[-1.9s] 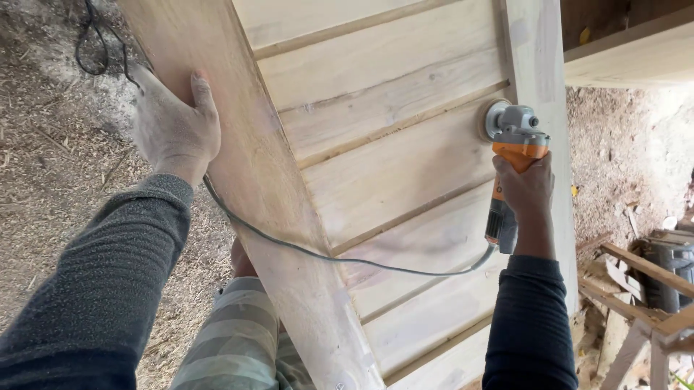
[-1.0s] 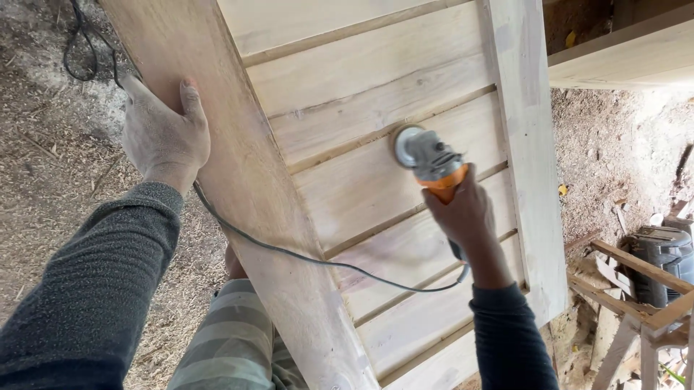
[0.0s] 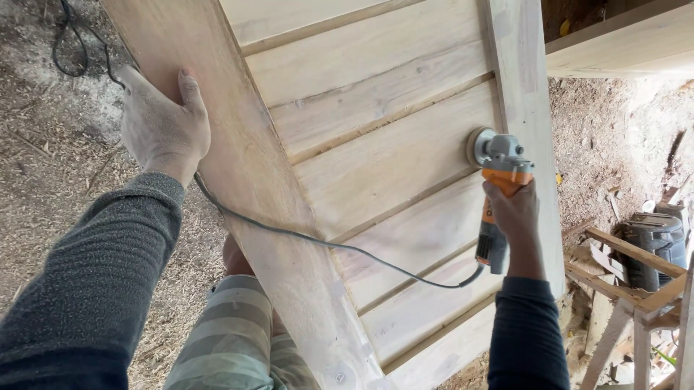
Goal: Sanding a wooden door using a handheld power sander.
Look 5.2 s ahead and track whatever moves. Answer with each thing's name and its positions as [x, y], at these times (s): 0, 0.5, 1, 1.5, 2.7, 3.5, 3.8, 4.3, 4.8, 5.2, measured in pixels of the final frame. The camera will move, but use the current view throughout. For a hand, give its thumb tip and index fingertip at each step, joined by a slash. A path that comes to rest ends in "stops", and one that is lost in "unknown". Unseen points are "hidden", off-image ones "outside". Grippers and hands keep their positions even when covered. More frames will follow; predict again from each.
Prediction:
orange and gray corded power sander: [504, 175] [480, 185] [524, 172] [469, 191] [379, 251] [443, 196] [376, 240] [383, 224] [472, 177] [392, 200]
left hand: [189, 71]/[140, 73] [183, 66]/[136, 68] [167, 62]/[116, 59] [167, 63]/[117, 61] [173, 66]/[128, 62] [174, 67]/[123, 59] [173, 67]/[115, 61] [178, 67]/[120, 58] [178, 69]/[121, 57] [176, 64]/[129, 65]
right hand: [487, 185]/[512, 174] [461, 198]/[492, 185] [505, 181]/[522, 171] [452, 203]/[475, 191] [369, 267]/[394, 245] [424, 212]/[457, 198] [363, 255]/[392, 233] [371, 240]/[401, 222] [451, 193]/[486, 178] [383, 215]/[415, 193]

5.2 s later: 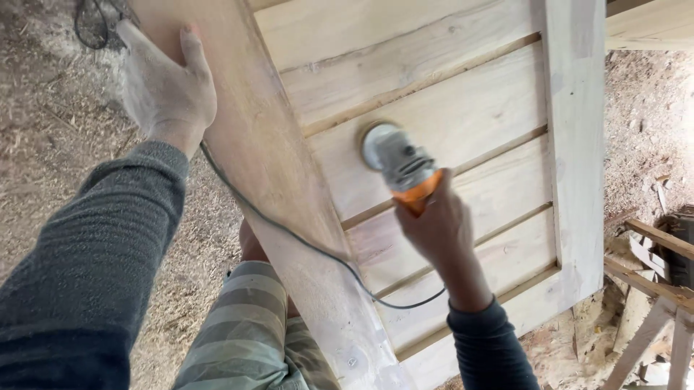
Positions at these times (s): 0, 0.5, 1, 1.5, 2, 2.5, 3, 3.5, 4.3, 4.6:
orange and gray corded power sander: [413, 182] [470, 154] [430, 176] [464, 158] [520, 141] [492, 156] [404, 201] [478, 180] [476, 291] [441, 279]
left hand: [188, 28]/[141, 29] [188, 28]/[140, 27] [186, 26]/[134, 26] [185, 30]/[137, 26] [185, 29]/[138, 28] [186, 25]/[138, 22] [180, 18]/[136, 18] [179, 18]/[129, 15] [182, 271]/[165, 223] [312, 304]/[296, 271]
right hand: [403, 197]/[438, 175] [451, 174]/[485, 154] [416, 192]/[459, 170] [445, 178]/[481, 158] [501, 155]/[538, 144] [471, 171]/[508, 158] [393, 217]/[425, 198] [458, 194]/[494, 184] [457, 300]/[483, 283] [426, 300]/[457, 283]

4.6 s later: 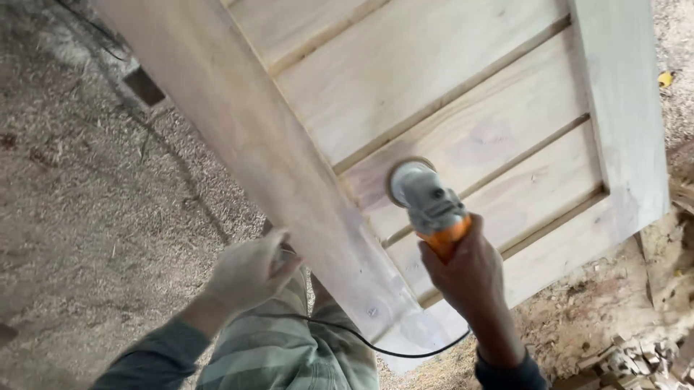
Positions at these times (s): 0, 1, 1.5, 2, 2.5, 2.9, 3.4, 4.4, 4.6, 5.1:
orange and gray corded power sander: [440, 222] [420, 264] [414, 257] [392, 231] [392, 232] [447, 208] [456, 202] [550, 163] [546, 152] [550, 187]
left hand: [300, 259]/[286, 230] [405, 292]/[399, 281] [427, 274]/[424, 254] [398, 246]/[406, 229] [399, 246]/[409, 222] [456, 224]/[456, 207] [468, 212]/[467, 197] [576, 165]/[555, 179] [570, 157]/[550, 166] [573, 193]/[548, 204]
right hand: [424, 246]/[460, 225] [415, 283]/[442, 259] [406, 277]/[435, 254] [384, 257]/[413, 233] [389, 251]/[413, 225] [439, 229]/[467, 211] [450, 221]/[476, 197] [536, 181]/[569, 173] [530, 171]/[562, 166] [537, 202]/[565, 202]

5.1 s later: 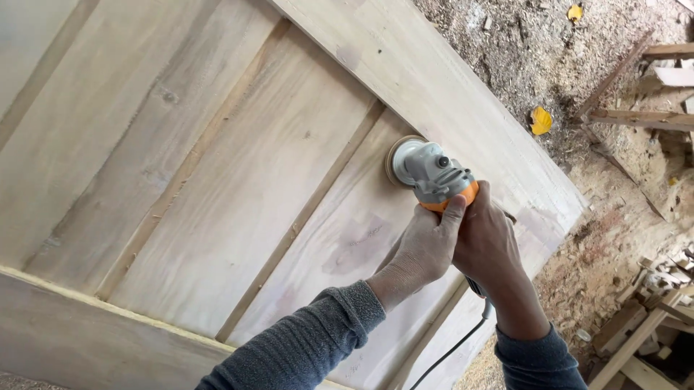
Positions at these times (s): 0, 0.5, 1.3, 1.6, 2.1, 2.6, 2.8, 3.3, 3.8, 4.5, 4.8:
orange and gray corded power sander: [446, 188] [453, 234] [388, 331] [373, 350] [411, 300] [460, 219] [429, 248] [375, 321] [373, 335] [370, 346] [345, 348]
left hand: [463, 196]/[457, 202] [472, 246]/[450, 245] [397, 358]/[397, 318] [379, 382]/[387, 335] [417, 333]/[422, 294] [477, 233]/[485, 234] [439, 269]/[447, 249] [383, 353]/[390, 312] [380, 367]/[386, 319] [372, 380]/[385, 344] [346, 381]/[357, 337]
right hand: [437, 213]/[468, 199] [440, 261]/[468, 237] [389, 347]/[408, 322] [380, 368]/[394, 337] [415, 314]/[435, 288] [448, 244]/[478, 215] [426, 269]/[450, 237] [380, 347]/[394, 314] [387, 345]/[398, 311] [380, 358]/[389, 321] [350, 365]/[360, 326]

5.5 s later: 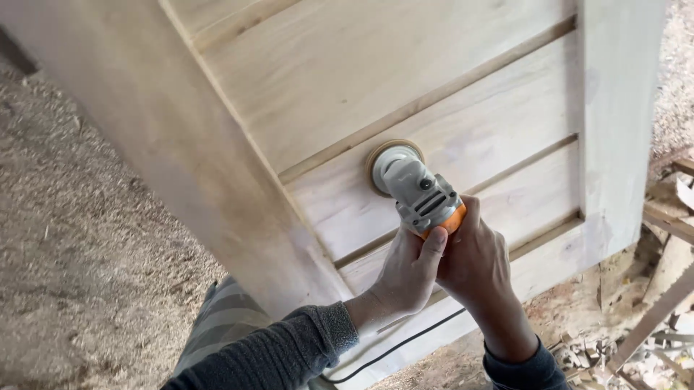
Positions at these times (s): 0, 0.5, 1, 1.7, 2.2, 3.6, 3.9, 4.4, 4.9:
orange and gray corded power sander: [430, 210] [524, 150] [493, 179] [511, 180] [492, 185] [412, 247] [503, 210] [573, 151] [440, 176]
left hand: [443, 229]/[441, 206] [543, 162]/[525, 161] [508, 190]/[499, 190] [525, 188]/[521, 186] [504, 196]/[497, 187] [419, 270]/[426, 248] [520, 224]/[513, 209] [604, 159]/[570, 184] [447, 180]/[443, 175]
right hand: [419, 231]/[454, 204] [504, 174]/[543, 158] [477, 198]/[510, 181] [487, 204]/[524, 189] [471, 206]/[506, 191] [408, 267]/[437, 236] [490, 227]/[517, 216] [539, 175]/[583, 159] [432, 206]/[469, 182]

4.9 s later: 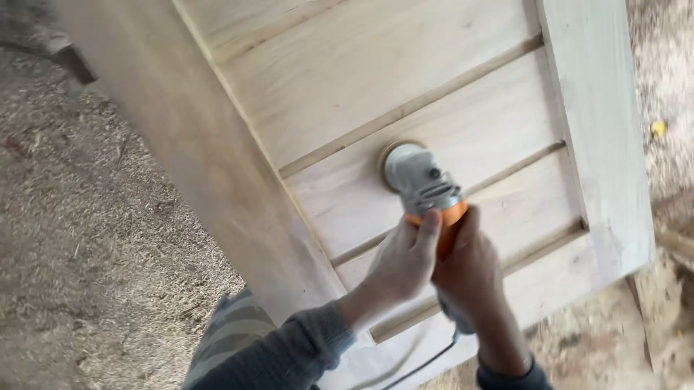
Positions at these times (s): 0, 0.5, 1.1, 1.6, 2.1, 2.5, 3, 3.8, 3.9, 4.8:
orange and gray corded power sander: [434, 204] [347, 219] [368, 286] [378, 298] [376, 290] [393, 330] [418, 324] [553, 240] [561, 226] [560, 178]
left hand: [436, 206]/[437, 203] [338, 234]/[361, 231] [357, 310]/[374, 286] [368, 319]/[379, 300] [364, 315]/[378, 301] [384, 353]/[393, 328] [414, 356]/[428, 333] [565, 256]/[539, 257] [569, 243]/[543, 248] [573, 192]/[551, 219]
right hand: [425, 231]/[462, 210] [343, 253]/[375, 231] [363, 309]/[395, 286] [373, 323]/[402, 298] [371, 313]/[399, 295] [385, 348]/[418, 319] [413, 338]/[442, 318] [524, 257]/[569, 248] [530, 248]/[576, 238] [531, 211]/[580, 188]

